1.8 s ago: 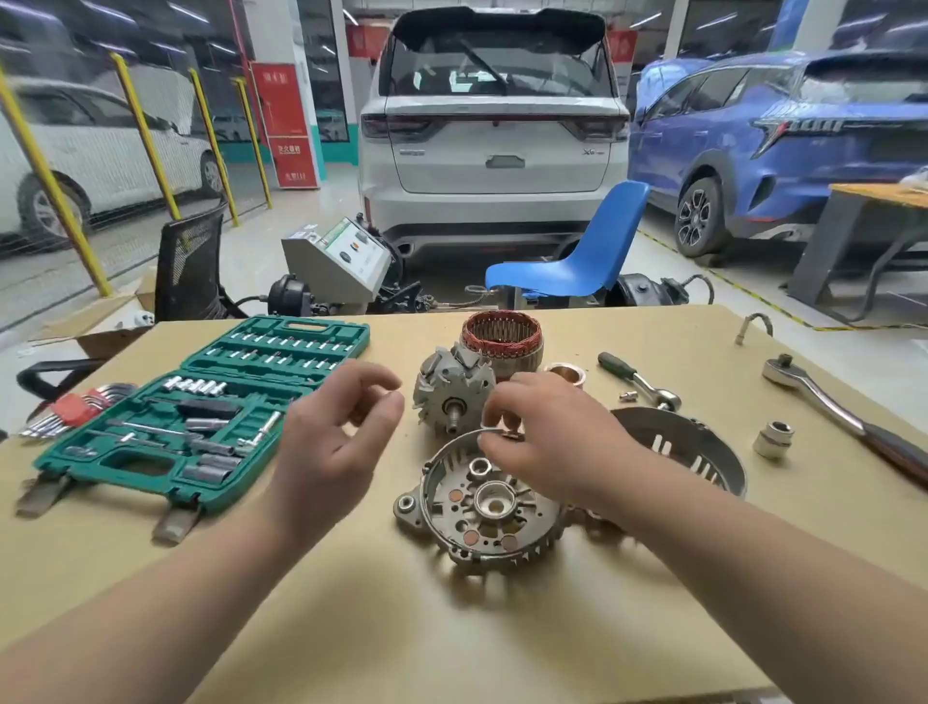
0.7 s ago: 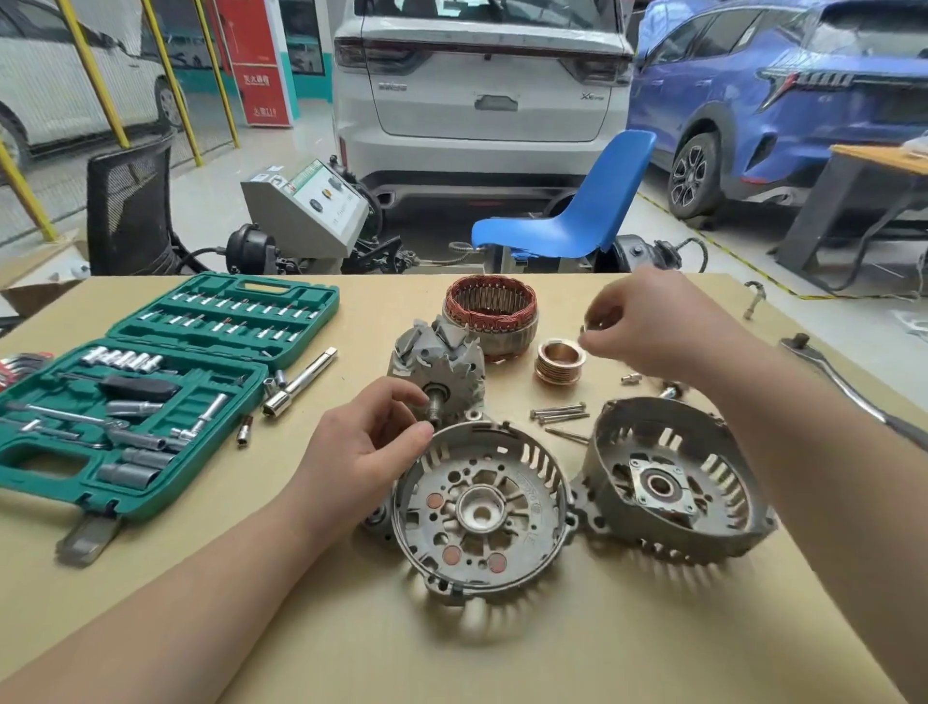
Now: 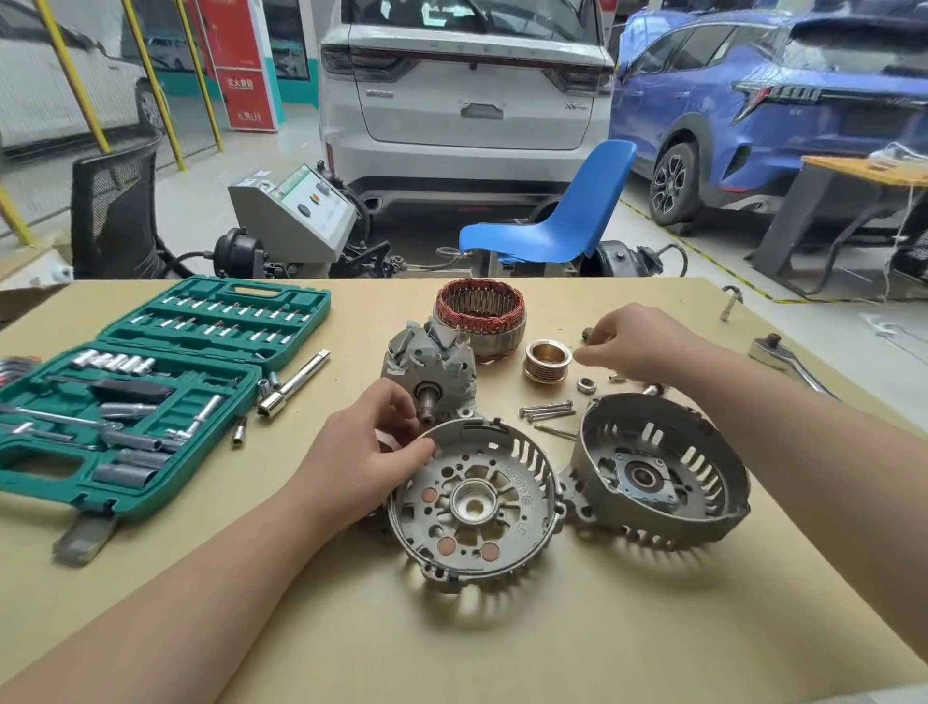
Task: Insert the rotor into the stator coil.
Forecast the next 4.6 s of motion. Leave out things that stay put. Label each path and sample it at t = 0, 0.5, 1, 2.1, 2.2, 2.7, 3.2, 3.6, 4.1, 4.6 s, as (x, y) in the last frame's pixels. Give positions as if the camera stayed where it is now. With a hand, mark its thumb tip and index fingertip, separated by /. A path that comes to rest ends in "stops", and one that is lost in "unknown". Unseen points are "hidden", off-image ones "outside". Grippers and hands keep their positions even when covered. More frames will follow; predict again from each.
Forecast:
shallow alternator housing with copper dots: (473, 502) (441, 513) (316, 499) (316, 512) (319, 505) (311, 521) (306, 371) (350, 361) (353, 375) (365, 393)
deep alternator housing with bearing: (657, 472) (652, 472) (595, 486) (545, 487) (541, 490) (539, 488) (538, 490) (536, 491) (536, 491) (528, 502)
left hand: (432, 444)/(416, 420) (413, 442)/(400, 423) (336, 432)/(321, 409) (325, 430)/(328, 430) (317, 433)/(322, 424) (297, 464)/(332, 430) (279, 356)/(343, 320) (301, 370)/(354, 345) (278, 331)/(363, 339) (255, 335)/(359, 339)
right hand: (573, 354)/(590, 356) (679, 433)/(669, 419) (645, 415)/(627, 405) (608, 446)/(600, 430) (605, 449)/(595, 432) (606, 447)/(594, 431) (602, 449)/(591, 435) (600, 449)/(586, 430) (601, 447)/(587, 432) (591, 447)/(577, 446)

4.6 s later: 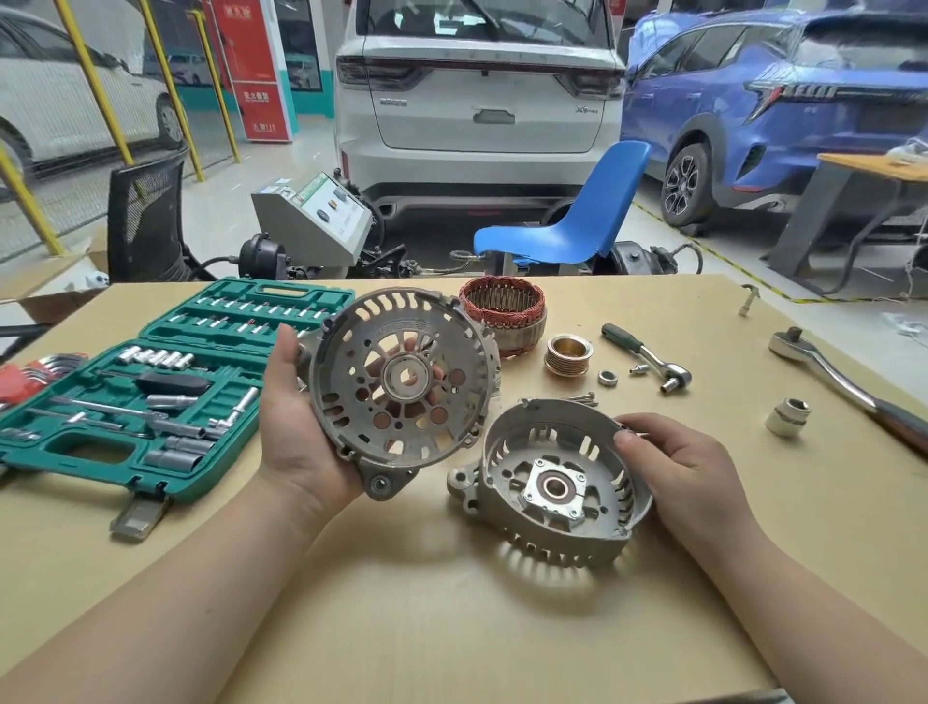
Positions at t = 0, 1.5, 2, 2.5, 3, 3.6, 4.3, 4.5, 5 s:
shallow alternator housing with copper dots: (402, 379) (325, 348) (323, 349) (324, 347) (315, 340) (303, 337) (386, 368) (395, 364) (396, 368)
deep alternator housing with bearing: (560, 482) (528, 503) stops
claw-pole rotor with shaft: hidden (443, 360) (429, 361) (436, 372) (428, 375) (407, 372) (371, 303) (370, 303) (369, 315)
left hand: (297, 326)/(392, 330) (244, 336)/(324, 324) (240, 337)/(321, 325) (238, 339)/(316, 325) (224, 319)/(300, 310) (219, 305)/(303, 313) (310, 323)/(410, 350) (334, 321)/(420, 333) (333, 319)/(433, 334)
right hand: (616, 434)/(603, 432) (446, 377)/(484, 305) (451, 391)/(477, 394) (490, 393)/(512, 394) (475, 378)/(502, 398) (453, 348)/(493, 346) (431, 268)/(478, 246) (417, 272)/(461, 246) (416, 276)/(463, 258)

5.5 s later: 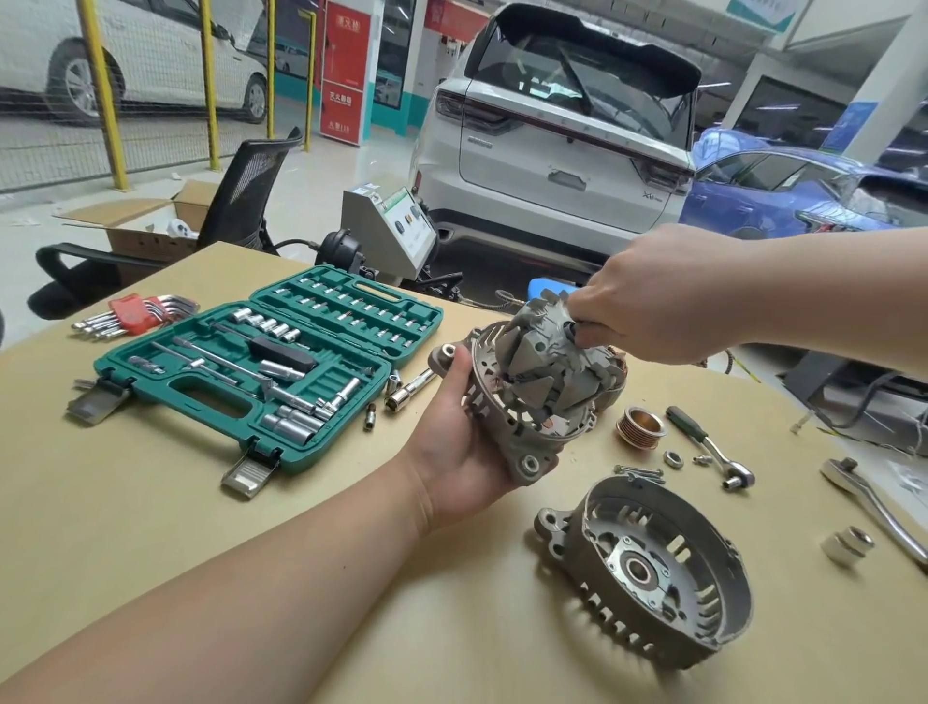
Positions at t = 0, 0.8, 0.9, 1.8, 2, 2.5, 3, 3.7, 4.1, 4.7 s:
shallow alternator housing with copper dots: (515, 406) (510, 376) (511, 378) (534, 416) (532, 414) (526, 423) (519, 415) (521, 418) (524, 436) (503, 424)
claw-pole rotor with shaft: (555, 360) (574, 352) (573, 354) (560, 375) (553, 372) (542, 372) (539, 362) (535, 369) (542, 394) (516, 404)
left hand: (469, 342)/(548, 376) (482, 349)/(538, 364) (478, 348)/(542, 365) (484, 357)/(568, 382) (475, 358)/(562, 379) (470, 363)/(553, 391) (460, 355)/(540, 386) (502, 355)/(546, 386) (517, 369)/(544, 413) (517, 397)/(514, 406)
right hand: (573, 329)/(611, 321) (602, 324)/(649, 350) (597, 319)/(646, 342) (571, 331)/(619, 345) (563, 328)/(613, 344) (557, 323)/(574, 333) (537, 292)/(596, 321) (569, 306)/(561, 343) (559, 365)/(527, 385) (526, 381)/(529, 375)

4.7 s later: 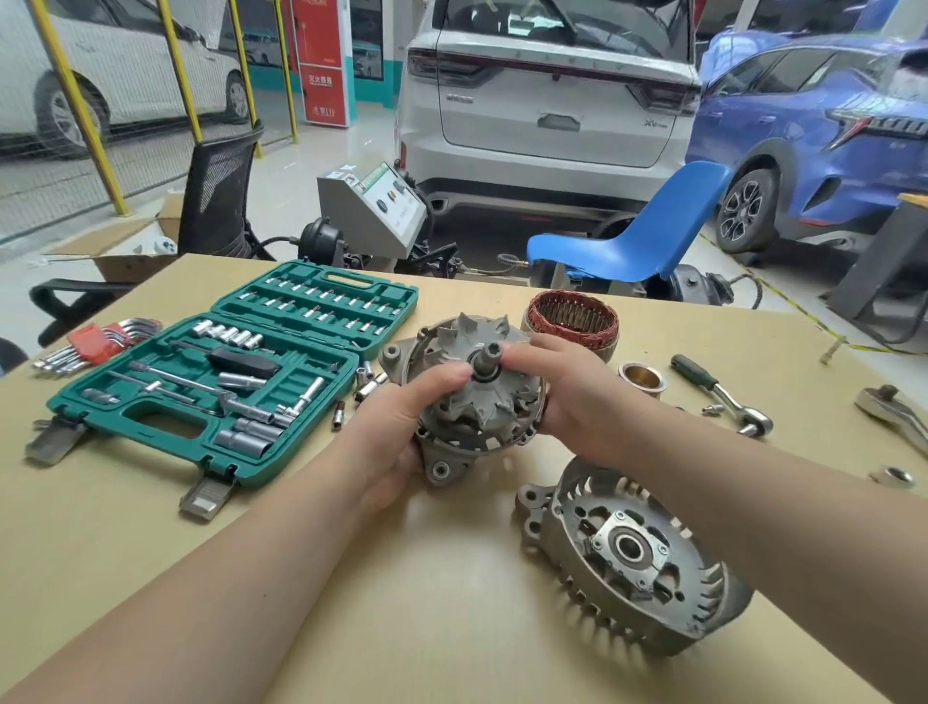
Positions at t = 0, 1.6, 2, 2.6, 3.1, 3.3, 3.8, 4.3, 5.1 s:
shallow alternator housing with copper dots: (470, 406) hidden (492, 343) (502, 363) (487, 395) (481, 425) (481, 433) (480, 436) (480, 443)
claw-pole rotor with shaft: (481, 383) hidden (503, 406) (504, 419) (494, 403) stops

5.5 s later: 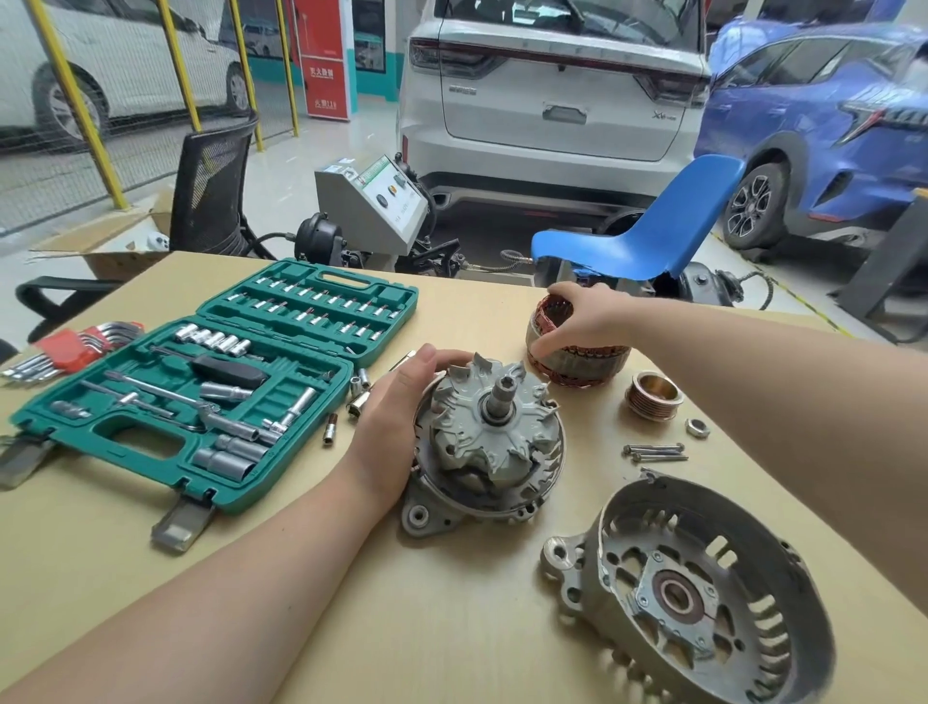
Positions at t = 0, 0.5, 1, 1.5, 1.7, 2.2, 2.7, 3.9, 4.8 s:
shallow alternator housing with copper dots: (483, 464) (480, 463) (483, 461) (486, 460) (486, 455) (476, 464) (471, 465) (475, 472) (469, 480)
claw-pole rotor with shaft: (492, 424) (491, 425) (496, 421) (501, 420) (494, 425) (504, 413) (504, 406) (505, 403) (494, 410)
copper-wound stator coil ring: (577, 341) (568, 363) (564, 369) (555, 289) (499, 326) (481, 389) (477, 410) (473, 412) (485, 396)
left hand: (431, 344)/(474, 357) (422, 346)/(463, 353) (421, 353)/(433, 362) (417, 354)/(442, 376) (416, 351)/(448, 374) (414, 342)/(448, 363) (430, 362)/(451, 374) (463, 391)/(455, 373) (401, 334)/(445, 334)
right hand: (522, 347)/(546, 289) (516, 348)/(527, 305) (516, 347)/(524, 312) (519, 270)/(524, 182) (469, 343)/(460, 233) (443, 442)/(427, 334) (441, 457)/(430, 315) (426, 443)/(444, 302) (434, 454)/(442, 295)

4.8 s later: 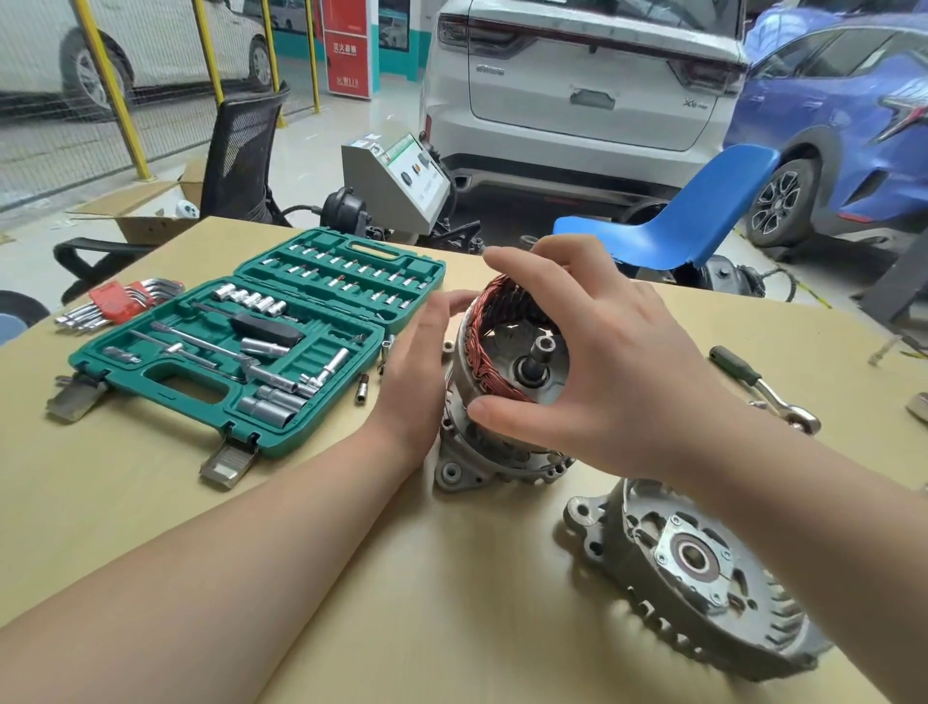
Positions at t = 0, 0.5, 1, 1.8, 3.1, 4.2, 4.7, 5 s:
shallow alternator housing with copper dots: (496, 441) (518, 446) stops
copper-wound stator coil ring: (525, 353) (545, 364) (544, 360) (526, 358) (539, 350) (537, 356) stops
left hand: (440, 295)/(480, 299) (485, 308)/(521, 278) (487, 300)/(518, 274) (452, 305)/(498, 281) (470, 288)/(515, 268) (464, 301)/(512, 280) (460, 266)/(536, 282) (450, 268)/(514, 286)
right hand: (479, 400)/(491, 251) (589, 337)/(599, 248) (609, 308)/(571, 287) (597, 292)/(563, 277) (612, 295)/(570, 278) (610, 300)/(567, 285) (616, 272)/(567, 295) (539, 444)/(554, 262)

